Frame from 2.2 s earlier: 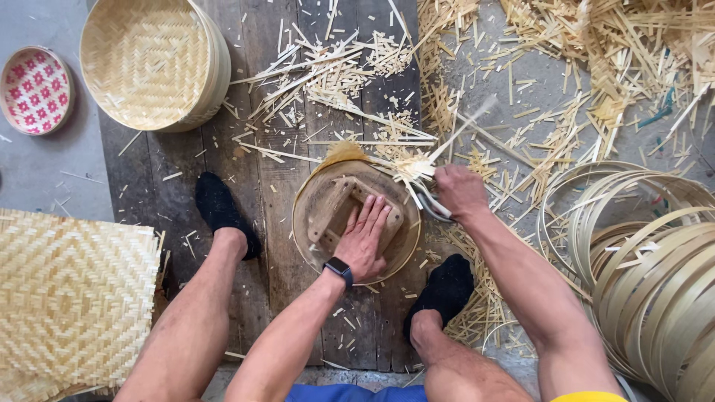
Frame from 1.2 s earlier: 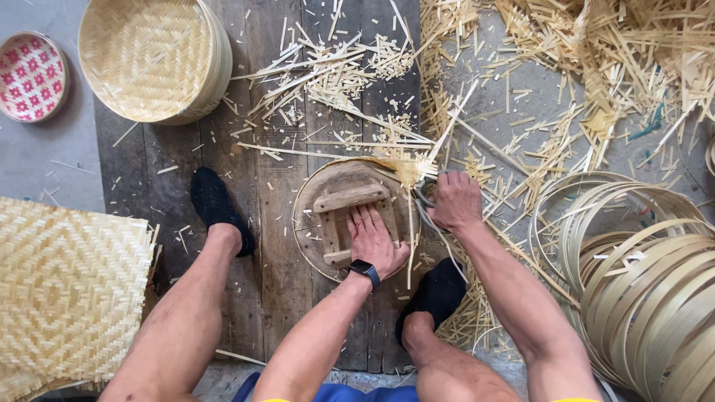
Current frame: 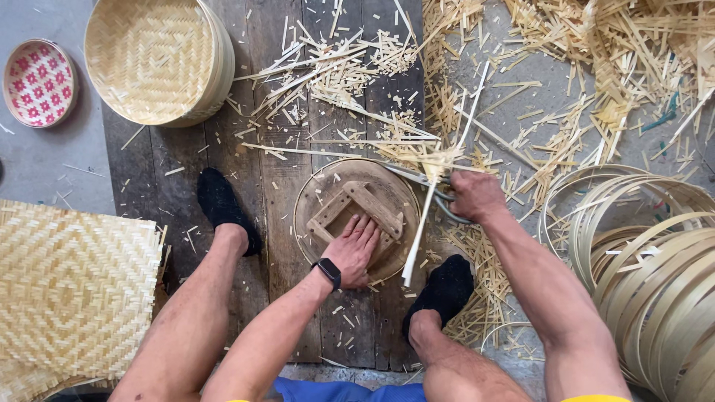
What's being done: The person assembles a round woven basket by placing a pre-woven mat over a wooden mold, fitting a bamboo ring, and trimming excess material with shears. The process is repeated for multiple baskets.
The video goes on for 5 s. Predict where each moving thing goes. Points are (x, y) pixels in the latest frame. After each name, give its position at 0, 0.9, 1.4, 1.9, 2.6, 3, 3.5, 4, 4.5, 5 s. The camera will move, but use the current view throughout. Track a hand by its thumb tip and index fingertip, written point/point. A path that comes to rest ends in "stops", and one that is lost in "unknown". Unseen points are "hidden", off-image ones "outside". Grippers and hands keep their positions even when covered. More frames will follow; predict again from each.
large metal shears: (430, 184) (520, 169) stops
round wooden mold: (356, 219) (369, 226) (365, 223) (360, 226) (375, 213) (374, 200) (364, 207) (439, 212) (412, 213) hidden
round woven bamboo basket: (356, 221) (368, 225) (366, 224) (360, 225) (374, 212) (374, 200) (366, 206) (399, 191) (319, 170) (377, 196)
left hand: (369, 275)/(376, 225) (393, 177)/(393, 169) (379, 164)/(374, 158) (333, 170)/(326, 166) (326, 233)/(321, 236) (348, 252)/(346, 254) (332, 245)/(325, 246) (370, 250)/(353, 209) (225, 178)/(252, 174) (345, 177)/(319, 156)
right hand: (452, 189)/(461, 191) (415, 219)/(425, 215) (417, 222)/(424, 225) (417, 236)/(424, 238) (431, 228)/(437, 222) (434, 226)/(438, 225) (384, 229)/(396, 208) (497, 215)/(457, 196) (461, 219)/(431, 206) (451, 253)/(442, 250)

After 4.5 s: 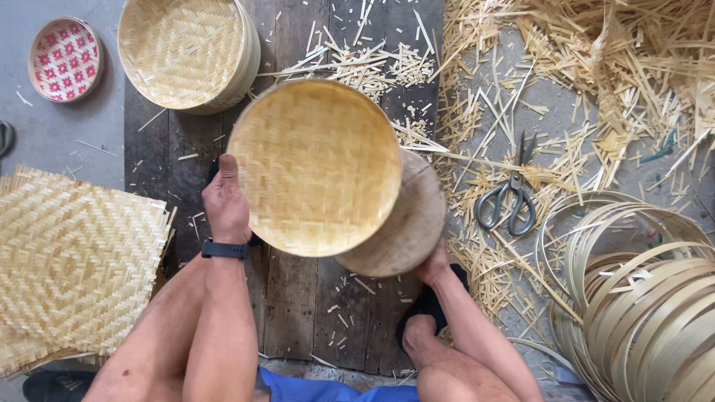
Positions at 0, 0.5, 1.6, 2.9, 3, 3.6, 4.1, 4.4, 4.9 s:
round wooden mold: (397, 218) hidden (374, 199) (377, 188) (384, 191) (380, 183) hidden hidden hidden
round woven bamboo basket: (314, 168) (366, 195) (162, 28) (171, 50) stops
woven bamboo mat: (74, 262) (74, 262) (74, 262) (74, 262) (74, 262) (55, 252) (353, 198) (379, 194) (375, 199)
left hand: (227, 162)/(250, 164) (337, 176)/(316, 154) (201, 90)/(207, 77) (145, 191)/(130, 153) (127, 238)/(106, 195) (88, 256)/(80, 247) (345, 279)/(357, 253) (327, 211)/(300, 190) (316, 206)/(309, 202)
right hand: (441, 224)/(414, 212) (431, 257)/(423, 255) (429, 245)/(428, 246) (442, 223)/(434, 232) (446, 213)/(429, 227) (438, 227)/(423, 237) (454, 201)/(427, 203) (426, 215)/(430, 208) (425, 213)/(428, 205)

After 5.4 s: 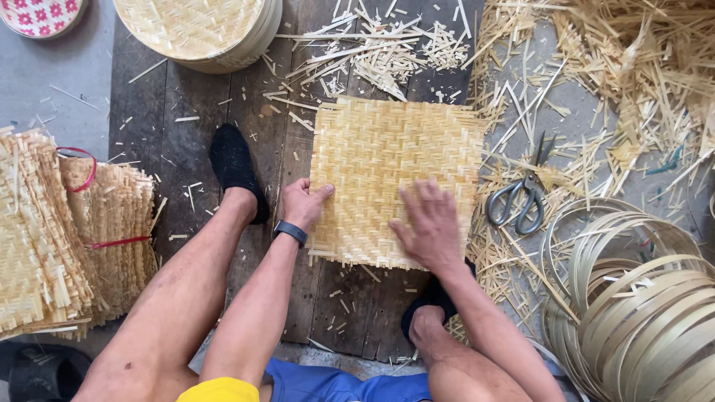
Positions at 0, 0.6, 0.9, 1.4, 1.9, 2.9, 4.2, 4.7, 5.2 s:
woven bamboo mat: (395, 183) (430, 181) (396, 179) (370, 165) (400, 190) stops
thin bamboo ring: hidden hidden hidden outside outside (475, 294) (462, 273) (442, 184) (435, 219)
left hand: (332, 186)/(323, 184) (366, 211)/(364, 213) (332, 183)/(321, 175) (325, 173)/(292, 151) (346, 156)/(308, 127) (409, 209)/(413, 238) (402, 196)/(401, 231) (314, 162)/(340, 181) (324, 170)/(331, 197)
right hand: (395, 222)/(409, 188) (396, 224)/(404, 195) (389, 223)/(401, 187) outside outside (494, 225)/(551, 228) (524, 194)/(540, 222) (579, 197)/(540, 200) (575, 192)/(543, 211)

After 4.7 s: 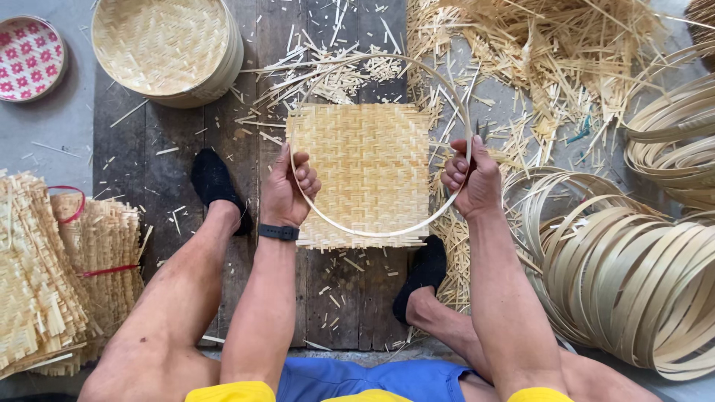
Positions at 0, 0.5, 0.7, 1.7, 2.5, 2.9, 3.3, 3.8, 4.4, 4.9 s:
woven bamboo mat: (359, 175) (359, 175) (359, 175) (359, 175) (359, 175) (359, 175) (346, 150) (352, 154) (352, 165) (350, 176)
thin bamboo ring: (380, 145) (383, 178) (366, 159) (354, 181) (355, 183) (353, 180) (354, 173) (354, 174) (354, 183) (349, 187)
left hand: (279, 145)/(302, 157) (289, 156)/(298, 176) (277, 156)/(290, 169) (291, 180)/(286, 173) (293, 184)/(286, 179) (291, 181)/(287, 178) (341, 120)/(334, 107) (339, 116)/(340, 111) (345, 111)/(340, 123) (347, 114)/(342, 127)
right hand: (478, 136)/(455, 146) (475, 134)/(460, 156) (453, 153)/(443, 151) (409, 176)/(414, 168) (410, 179)/(415, 174) (409, 176)/(412, 172) (320, 228)/(321, 189) (322, 224)/(323, 193) (357, 117)/(357, 120) (394, 131)/(393, 149)

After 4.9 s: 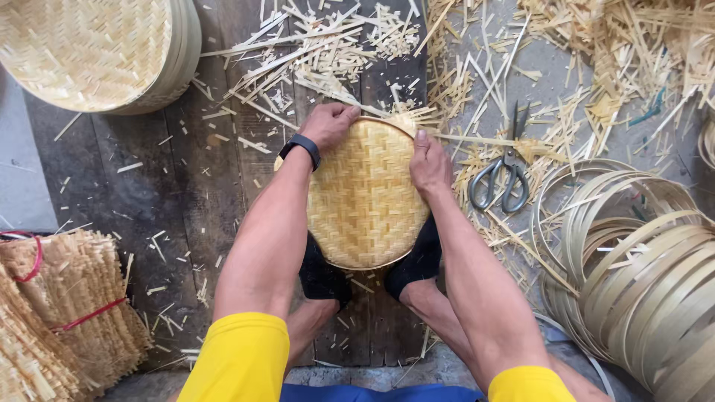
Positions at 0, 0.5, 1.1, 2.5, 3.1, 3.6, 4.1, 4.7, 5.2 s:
large metal shears: (506, 165) (506, 165) (506, 165) (506, 165) (506, 165) (506, 165) (506, 165) (506, 165) (483, 184)
round wooden mold: hidden hidden hidden hidden (380, 201) (382, 221) (376, 227) (378, 230) (388, 244)
woven bamboo mat: (363, 193) (365, 202) (364, 204) (370, 193) (375, 211) (379, 220) (374, 227) (377, 232) (388, 244)
thin bamboo ring: (362, 193) (365, 202) (364, 206) (370, 195) (381, 218) (379, 220) (373, 227) (377, 232) (388, 244)
left hand: (358, 109)/(351, 121) (359, 115)/(351, 126) (295, 164)/(291, 167) (282, 205)/(279, 205) (255, 189)/(283, 189) (327, 204)/(295, 194) (352, 230)/(320, 198) (381, 244)/(368, 236) (487, 143)/(418, 84)
right hand: (423, 133)/(419, 150) (404, 119)/(401, 134) (307, 145)/(329, 138) (481, 260)/(486, 243) (512, 192)/(469, 184) (425, 203)/(449, 177) (368, 207)/(365, 166) (467, 181)/(468, 176) (470, 216)/(483, 207)

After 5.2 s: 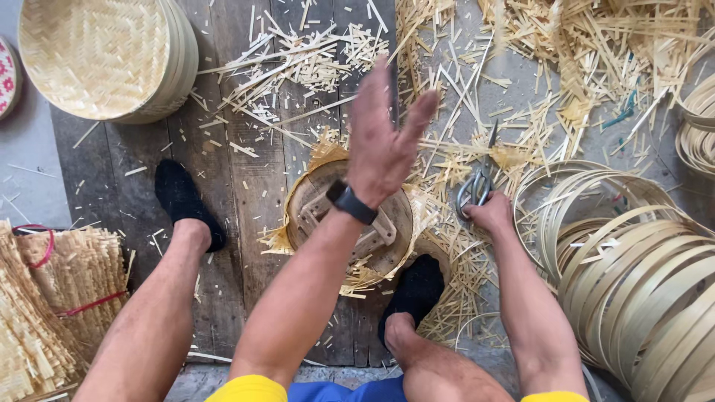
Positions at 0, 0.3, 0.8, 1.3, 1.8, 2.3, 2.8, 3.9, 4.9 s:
large metal shears: (480, 179) (469, 223) (426, 197) (426, 196) (430, 193) (426, 197) (422, 187) (416, 193) (392, 173)
round wooden mold: (350, 221) (348, 224) (347, 211) (343, 211) (341, 209) (334, 211) (339, 210) (335, 214) (337, 226)
woven bamboo mat: (350, 221) (348, 224) (347, 213) (343, 213) (340, 213) (334, 213) (339, 212) (334, 215) (336, 226)
thin bamboo ring: (350, 221) (348, 224) (347, 213) (343, 213) (340, 213) (334, 213) (339, 212) (334, 215) (336, 226)
left hand: (430, 117)/(374, 71) (389, 207)/(332, 183) (385, 222)/(367, 182) (378, 234)/(373, 188) (366, 247)/(378, 202) (348, 253)/(375, 217) (367, 247)/(348, 204) (358, 259)/(355, 213) (300, 164)/(292, 173)
right hand: (467, 211)/(482, 203) (455, 234)/(472, 239) (445, 218)/(456, 212) (442, 199)/(450, 196) (439, 193)/(450, 192) (430, 191)/(441, 192) (440, 197)/(446, 190) (425, 192)/(437, 183) (415, 182)/(425, 174)

